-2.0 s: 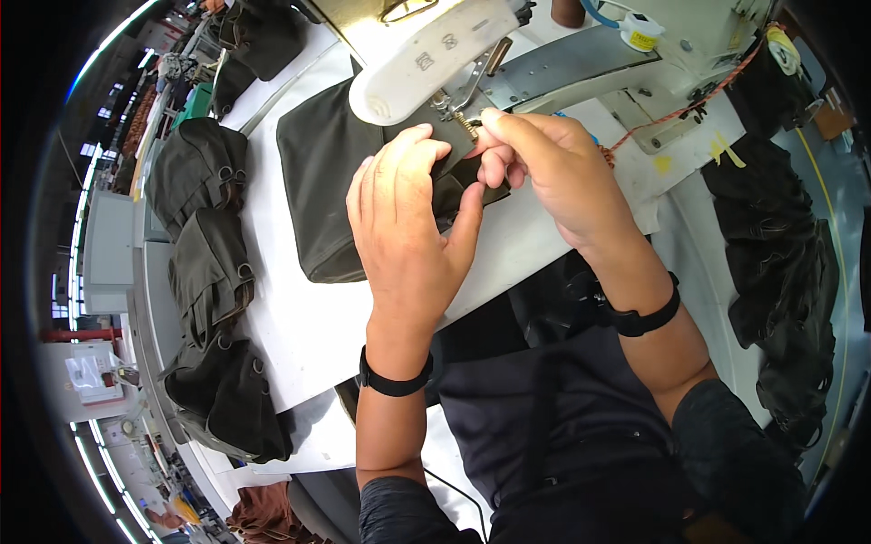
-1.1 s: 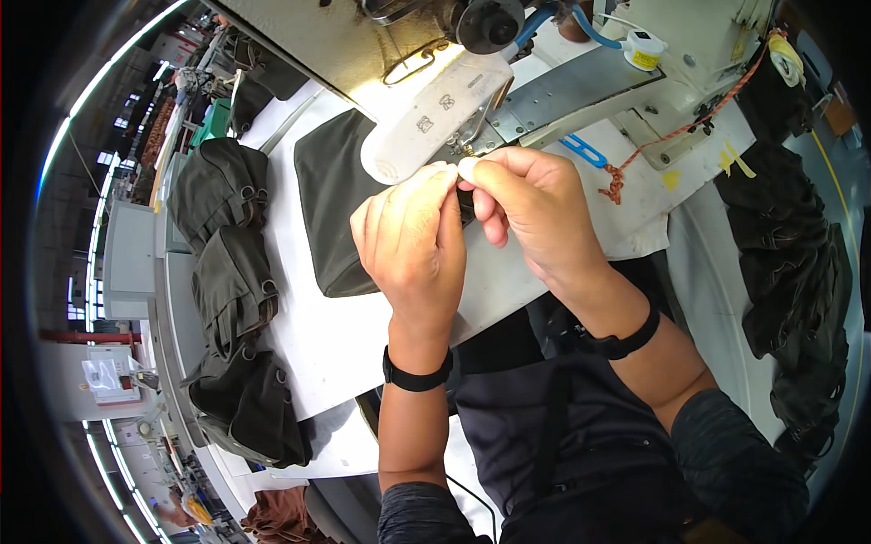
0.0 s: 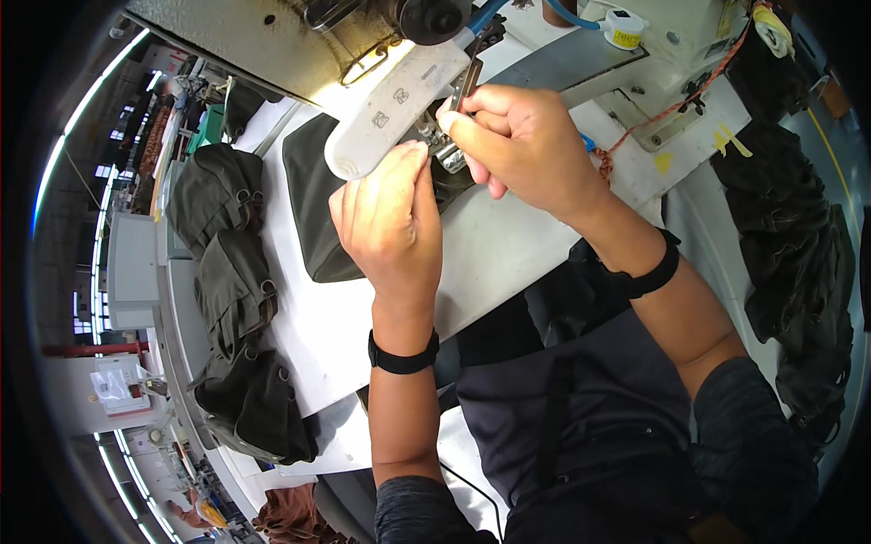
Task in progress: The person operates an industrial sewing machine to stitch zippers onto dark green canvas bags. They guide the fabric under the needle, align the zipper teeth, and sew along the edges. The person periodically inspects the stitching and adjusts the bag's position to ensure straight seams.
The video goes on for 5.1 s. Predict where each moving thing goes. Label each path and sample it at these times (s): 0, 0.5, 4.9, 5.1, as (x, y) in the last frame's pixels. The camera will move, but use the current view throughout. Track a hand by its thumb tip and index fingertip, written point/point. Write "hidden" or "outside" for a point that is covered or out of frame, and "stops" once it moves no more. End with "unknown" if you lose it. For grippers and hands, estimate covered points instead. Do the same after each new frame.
left hand: (423, 164)/(422, 155) (414, 158)/(418, 147) (418, 158)/(416, 150) (414, 155)/(412, 140)

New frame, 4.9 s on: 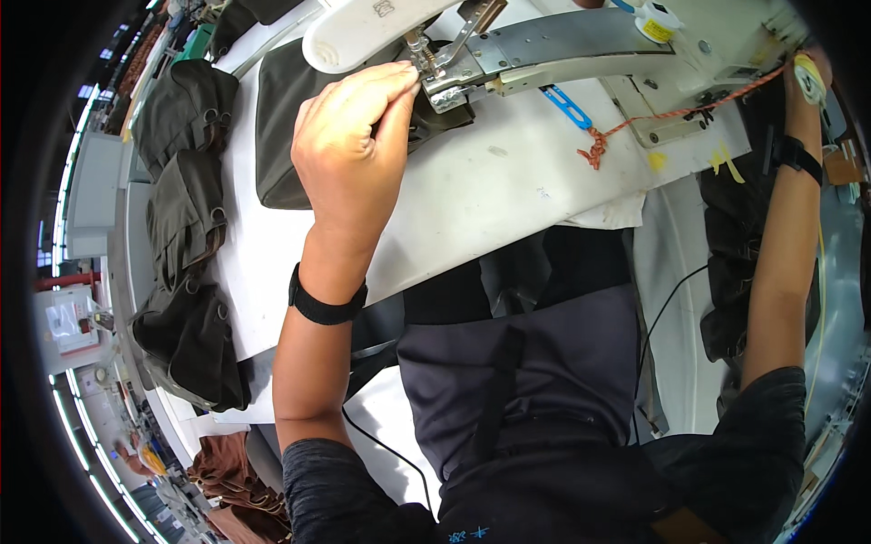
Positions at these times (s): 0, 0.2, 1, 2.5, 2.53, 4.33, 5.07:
dark green canvas bag with zipper: (299, 122) (310, 117) (368, 74) (425, 248) (425, 247) (427, 218) (429, 218)
left hand: (409, 89)/(410, 79) (404, 85)/(407, 69) (385, 93)/(398, 76) (419, 98)/(415, 129) (420, 99)/(414, 129) (444, 99)/(419, 96) (439, 90)/(408, 80)

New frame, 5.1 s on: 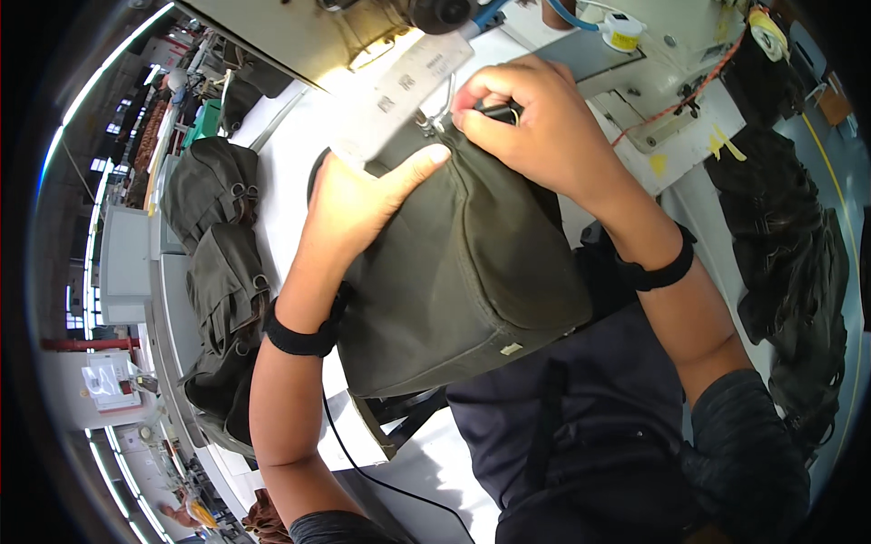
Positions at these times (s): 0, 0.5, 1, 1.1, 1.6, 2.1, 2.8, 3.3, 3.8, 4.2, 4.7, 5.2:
dark green canvas bag with zipper: (456, 265) (452, 265) (467, 267) (467, 267) (465, 270) (390, 182) (354, 204) (338, 199) (346, 209) (348, 211) (339, 194) (367, 202)
left hand: (442, 149)/(414, 143) (437, 151)/(409, 149) (430, 155)/(400, 165) (429, 155)/(397, 169) (428, 154)/(398, 161) (408, 212)/(390, 129) (424, 228)/(428, 158) (409, 228)/(421, 161) (440, 229)/(428, 162) (457, 209)/(418, 154) (430, 185)/(415, 162) (440, 182)/(429, 177)
right hand: (464, 117)/(470, 108) (465, 120)/(463, 118) (460, 122)/(460, 117) (460, 122)/(461, 110) (459, 117)/(462, 98) (465, 182)/(455, 178) (440, 126)/(474, 187) (455, 183)/(422, 182) (468, 178)/(437, 168) (469, 171)/(445, 179) (449, 212)/(447, 205) (468, 199)/(466, 204)

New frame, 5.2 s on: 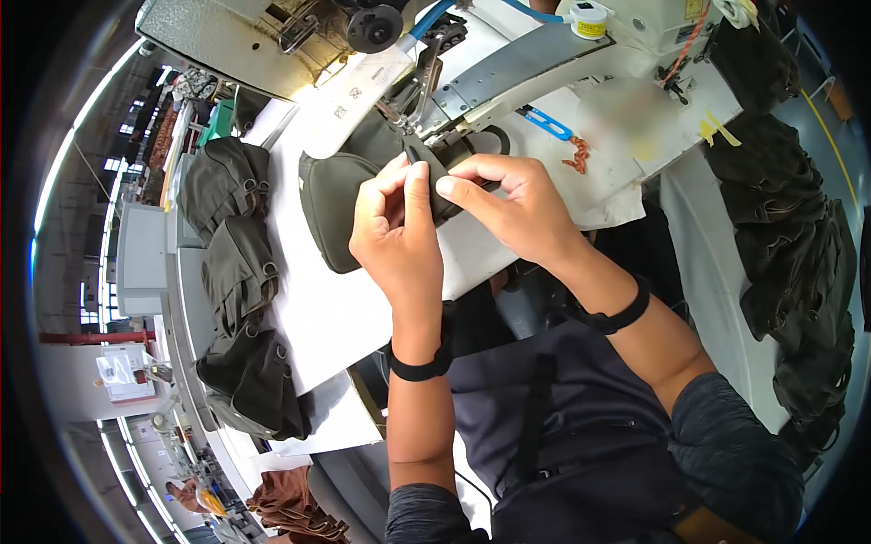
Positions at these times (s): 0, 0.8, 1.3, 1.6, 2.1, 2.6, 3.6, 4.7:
dark green canvas bag with zipper: (357, 190) (340, 181) (362, 163) (348, 175) (351, 177) (326, 175) (364, 159) (328, 156)
left hand: (421, 171)/(412, 168) (399, 140)/(396, 138) (391, 162)/(387, 148) (429, 207)/(425, 168) (425, 199)/(423, 161) (414, 195)/(416, 146) (403, 189)/(396, 152) (409, 177)/(416, 146)
right hand: (446, 186)/(448, 191) (429, 147)/(443, 163) (445, 184)/(438, 169) (448, 168)/(440, 177) (442, 172)/(436, 176) (442, 137)/(442, 161) (524, 234)/(515, 219) (437, 117)/(435, 117)

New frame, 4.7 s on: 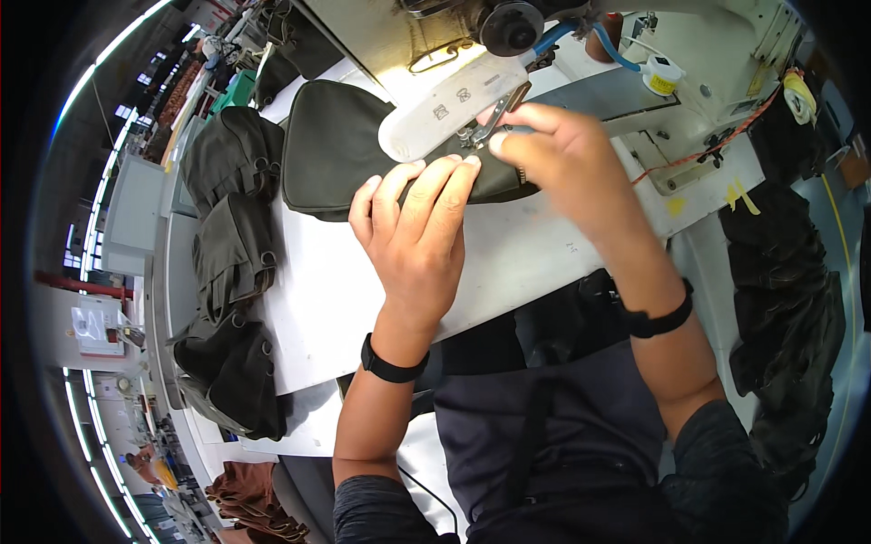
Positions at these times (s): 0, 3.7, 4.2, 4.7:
dark green canvas bag with zipper: (367, 152) (366, 150) (364, 144) (349, 147)

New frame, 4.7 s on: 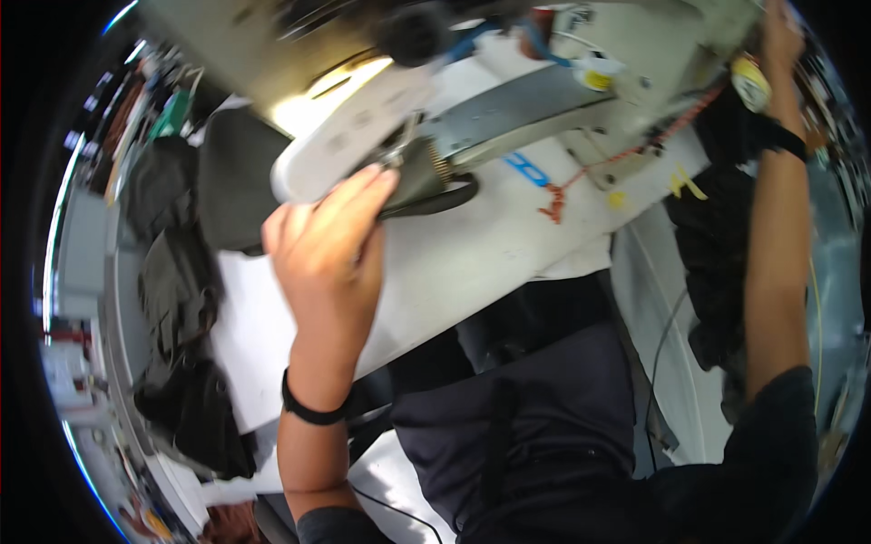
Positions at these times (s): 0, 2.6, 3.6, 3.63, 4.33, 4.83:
dark green canvas bag with zipper: (272, 177) (380, 145) (369, 145) (370, 143) (378, 157) (377, 157)
left hand: (368, 221)/(388, 182) (377, 199)/(356, 131) (382, 196)/(387, 173) (383, 198)/(388, 175) (393, 213)/(396, 192) (392, 220)/(397, 191)

